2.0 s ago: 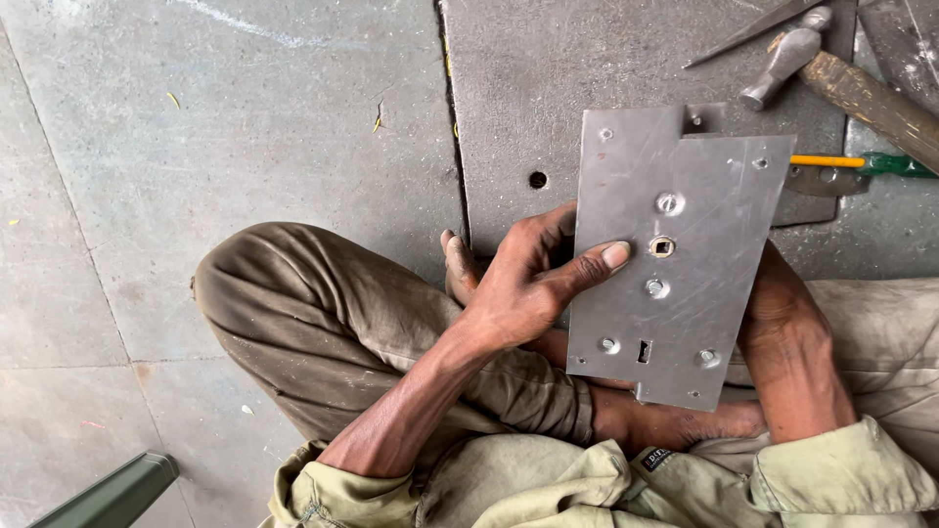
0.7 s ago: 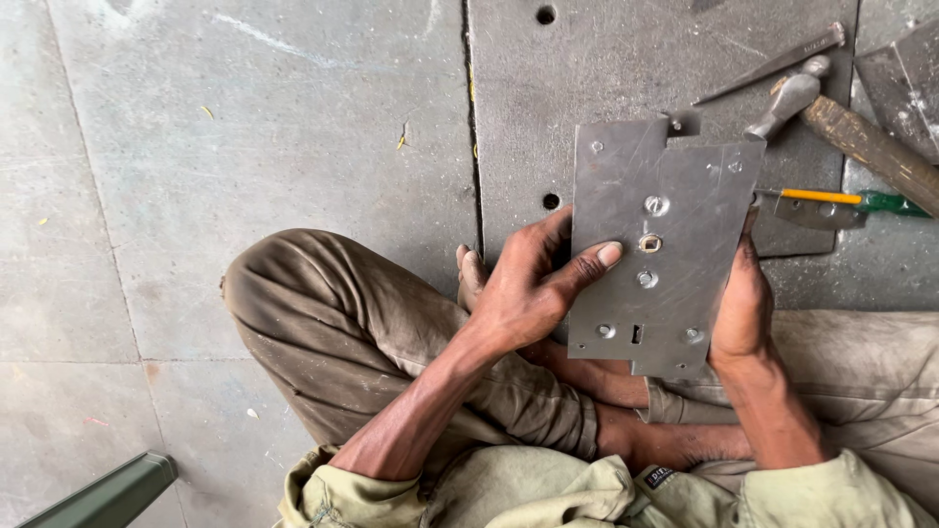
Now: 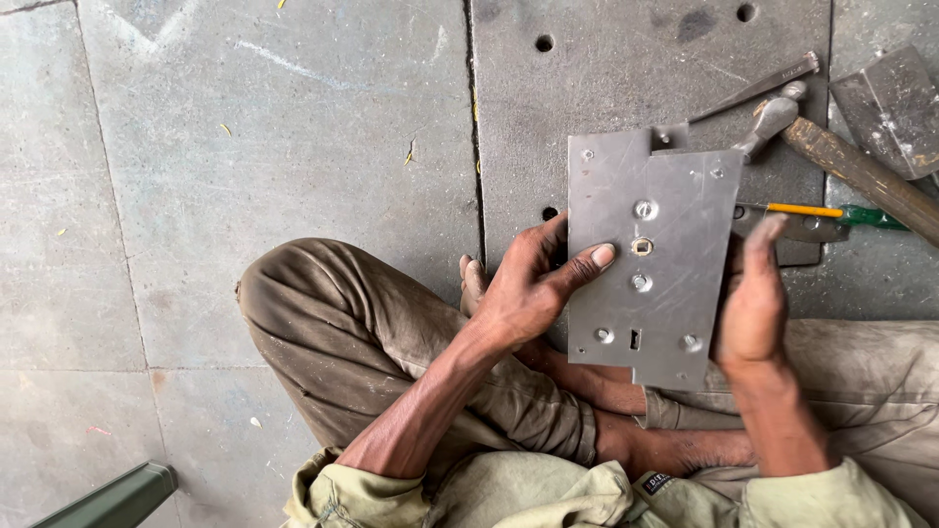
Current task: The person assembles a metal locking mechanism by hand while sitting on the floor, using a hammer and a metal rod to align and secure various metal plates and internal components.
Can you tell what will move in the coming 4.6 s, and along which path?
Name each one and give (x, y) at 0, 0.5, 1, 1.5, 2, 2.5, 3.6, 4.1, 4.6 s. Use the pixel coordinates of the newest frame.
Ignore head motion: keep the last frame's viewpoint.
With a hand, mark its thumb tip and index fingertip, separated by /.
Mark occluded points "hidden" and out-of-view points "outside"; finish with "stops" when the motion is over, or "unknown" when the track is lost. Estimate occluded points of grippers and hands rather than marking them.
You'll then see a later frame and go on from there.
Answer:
large rectangular steel lock plate: (647, 255) (670, 282) (674, 282) (673, 282) (667, 273) (654, 251) (650, 251) (641, 247) (641, 246)
small brass piece with square hole: (641, 248) (662, 273) (666, 274) (664, 273) (660, 265) (647, 245) (643, 242) (636, 239) (636, 238)
left hand: (613, 252)/(612, 233) (631, 275)/(630, 250) (630, 275)/(632, 251) (628, 276)/(631, 250) (624, 268)/(627, 241) (615, 253)/(612, 230) (611, 252)/(612, 231) (604, 250)/(605, 227) (605, 248)/(603, 226)
right hand: (776, 235)/(726, 209) (690, 250)/(668, 236) (677, 213)/(657, 204) (676, 203)/(656, 195) (691, 232)/(668, 220) (755, 230)/(719, 198) (757, 228)/(718, 199) (759, 214)/(712, 192) (732, 235)/(724, 279)

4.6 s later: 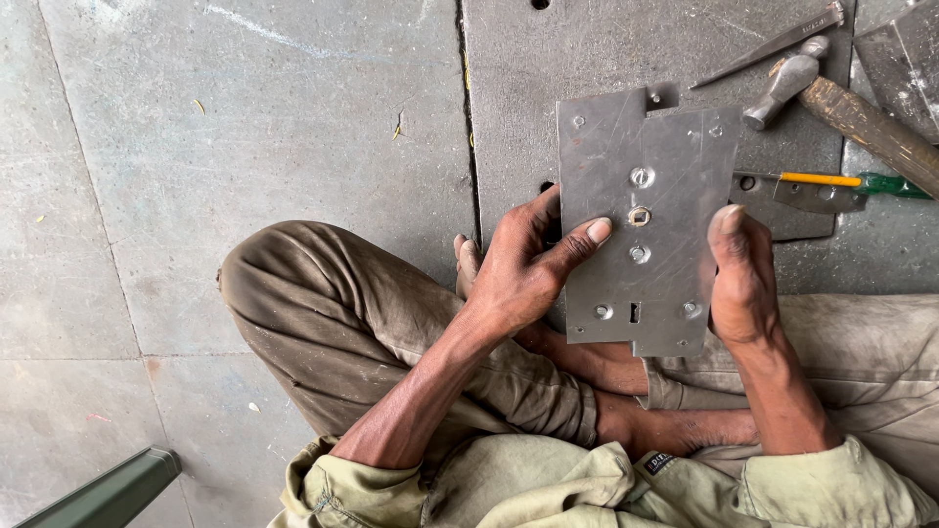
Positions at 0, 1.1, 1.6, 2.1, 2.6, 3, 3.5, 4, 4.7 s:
large rectangular steel lock plate: (644, 226) (597, 235) (579, 221) (580, 222) (581, 219) (644, 197) (624, 124) (598, 154) (598, 154)
small rounded square steel plate: hidden hidden hidden hidden hidden (556, 205) (545, 207) (635, 246) (682, 289)
small brass piece with square hole: (638, 217) (594, 227) (577, 214) (580, 215) (587, 214) (563, 210) (544, 214) (640, 252) (681, 291)
left hand: (606, 230)/(604, 206) (504, 167)/(635, 163) (478, 169)/(584, 150) (453, 164)/(592, 134) (457, 168)/(551, 146) (449, 161)/(553, 121) (425, 166)/(539, 96) (503, 167)/(622, 133) (661, 294)/(673, 275)
right hand: (740, 213)/(730, 258) (705, 238)/(703, 289) (542, 361)/(629, 226) (541, 350)/(608, 239) (538, 346)/(626, 269) (555, 364)/(702, 300) (586, 269)/(624, 185) (717, 242)/(702, 242) (742, 252)/(724, 252)

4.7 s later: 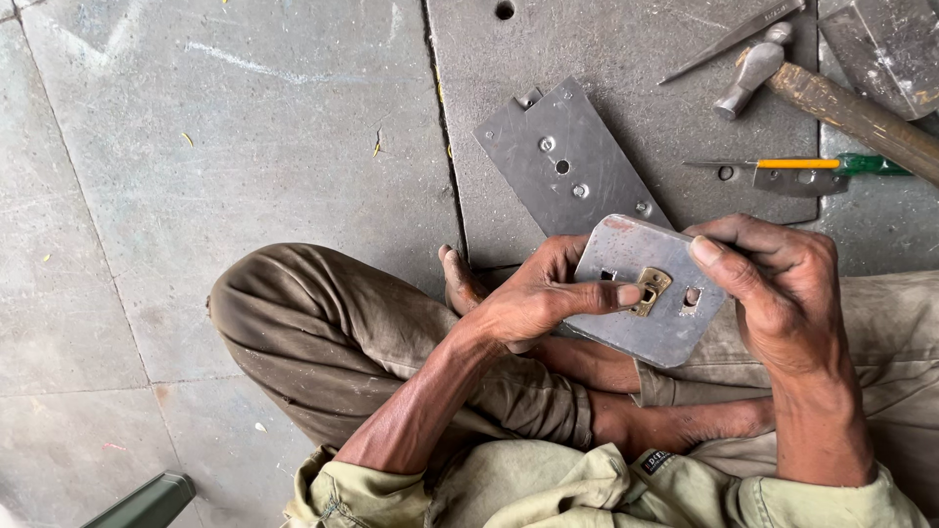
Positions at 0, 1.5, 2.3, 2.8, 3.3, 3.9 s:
small rounded square steel plate: (651, 290) (555, 246) (565, 253) (634, 263) (625, 288) (638, 287)
small brass piece with square hole: (650, 292) (552, 249) (563, 258) (636, 261) (619, 286) (634, 286)
matchstick: hidden outside outside outside (649, 279) (653, 282)
left hand: (629, 297)/(643, 276) (550, 246)/(547, 219) (565, 252)/(564, 235) (628, 270)/(638, 241) (622, 298)/(630, 258) (632, 299)/(640, 265)
right hand: (704, 249)/(689, 250) outside outside (803, 266)/(799, 258) (673, 279)/(683, 272) (677, 291)/(674, 276)

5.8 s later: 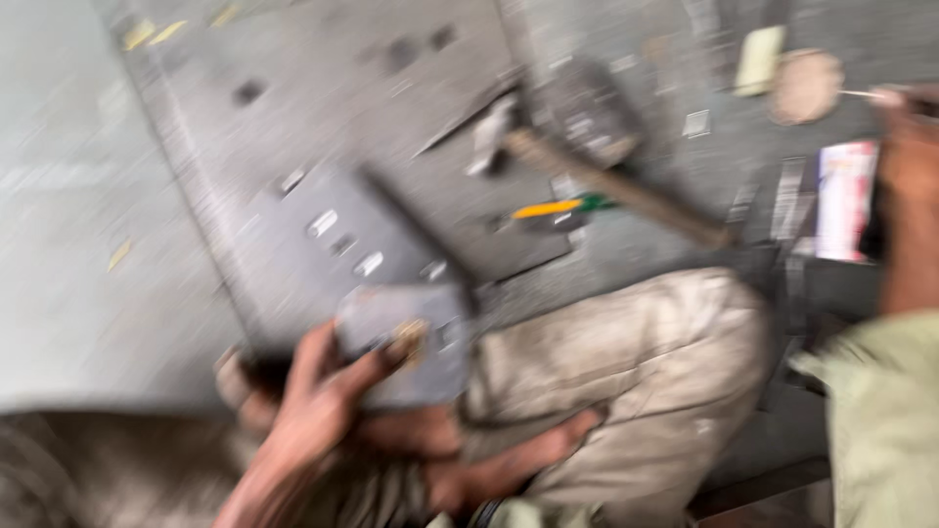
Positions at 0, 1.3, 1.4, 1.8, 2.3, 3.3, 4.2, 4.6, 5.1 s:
large rectangular steel lock plate: (346, 249) (346, 249) (346, 249) (346, 249) (42, 187) outside stops
small rounded square steel plate: (403, 345) (348, 393) (286, 380) outside outside (106, 328) (218, 301) (197, 306) (300, 279)
small brass piece with square hole: (409, 342) (490, 146) (406, 92) (337, 119) stops
thin metal punch rod: hidden hidden hidden hidden hidden hidden (638, 55) (638, 55) (495, 131)
steel hex nut: outside outside outside outside outside (607, 123) (354, 222) (320, 240) hidden
left hand: (398, 352)/(394, 321) (283, 317)/(386, 291) (183, 325)/(312, 278) outside/(39, 280) outside outside/(47, 259) (76, 303)/(152, 252) (68, 298)/(175, 254) (211, 246)/(277, 248)

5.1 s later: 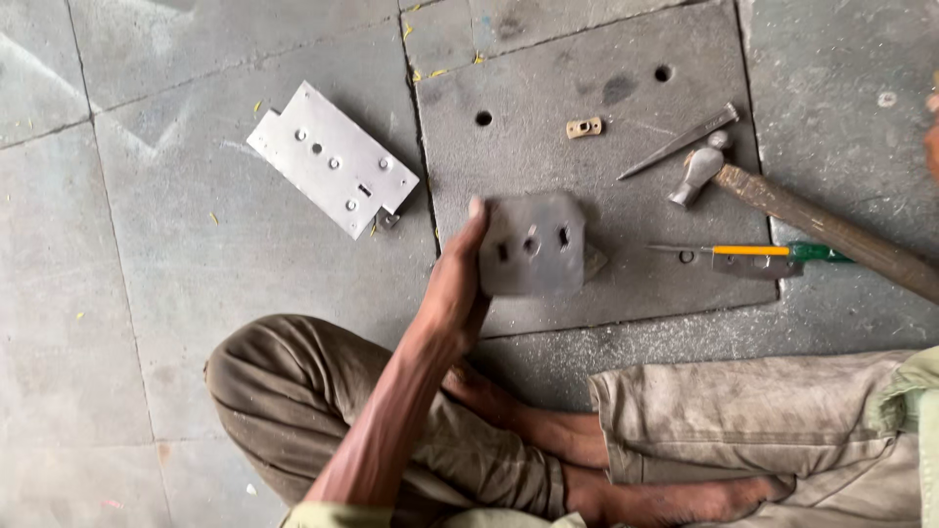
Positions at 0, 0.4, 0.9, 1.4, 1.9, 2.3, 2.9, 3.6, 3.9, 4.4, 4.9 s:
small rounded square steel plate: (531, 245) (548, 229) (569, 230) (713, 166) (584, 238) (591, 241) (590, 244) (601, 264) stops
ball-peen hammer with wooden handle: (807, 220) (807, 220) (807, 220) (807, 220) (807, 220) (807, 220) (807, 220) (807, 220) (804, 196) (899, 236) outside
thin metal punch rod: (758, 134) (633, 176) (527, 211) (513, 216) (458, 163) (521, 171) (529, 178) (581, 183) (625, 178) (642, 199) (662, 222)
left hand: (475, 206)/(512, 217) (491, 172)/(542, 185) (496, 186)/(541, 191) (572, 226)/(569, 185) (451, 166)/(472, 139) (536, 187)/(530, 178) (537, 202)/(562, 198) (579, 226)/(595, 205) (592, 234)/(600, 213) (577, 254)/(600, 229) (599, 275)/(609, 250)

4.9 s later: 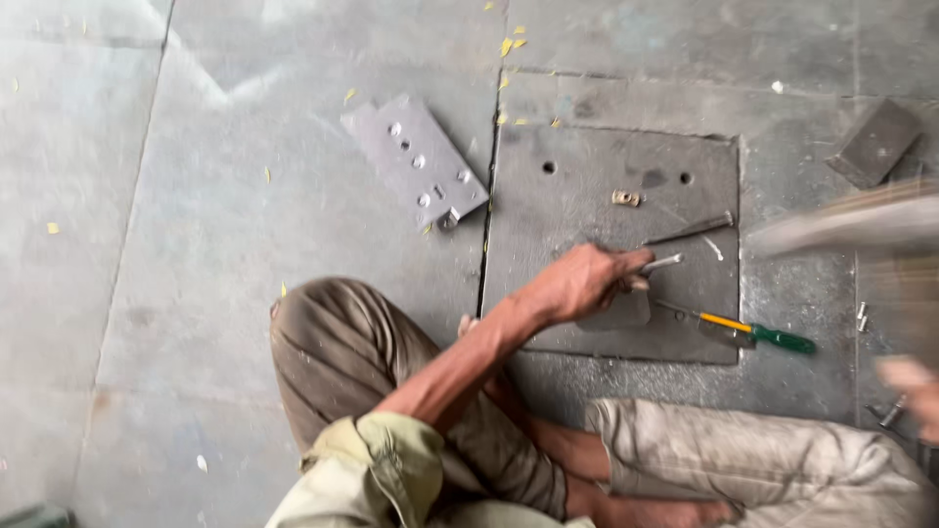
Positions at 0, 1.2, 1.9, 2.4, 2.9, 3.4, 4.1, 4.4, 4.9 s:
small rounded square steel plate: (616, 308) (616, 308) (616, 246) (619, 258) (619, 258) (619, 258) (619, 258) (619, 258) (601, 289)
ball-peen hammer with wooden handle: (895, 271) (672, 283) (685, 252) (701, 254) (844, 295) (777, 338) (721, 374) (701, 421) (703, 452)
thin metal punch rod: (656, 265) (650, 255) (600, 196) (625, 212) (647, 247) (653, 254) (638, 260) (604, 229) (605, 209)
left hand: (632, 275)/(646, 255) (618, 266)/(644, 240) (621, 213)/(621, 219) (611, 236)/(628, 226) (619, 263)/(639, 247) (622, 271)/(637, 253) (616, 276)/(634, 254) (610, 248)/(602, 243) (622, 227)/(617, 231)
right hand: (809, 371)/(837, 345) (635, 291)/(648, 273) (638, 272)/(657, 257) (663, 272)/(682, 260) (793, 373)/(826, 340) (784, 391)/(812, 351) (724, 412)/(735, 394) (683, 304)/(667, 319) (632, 311)/(631, 308)

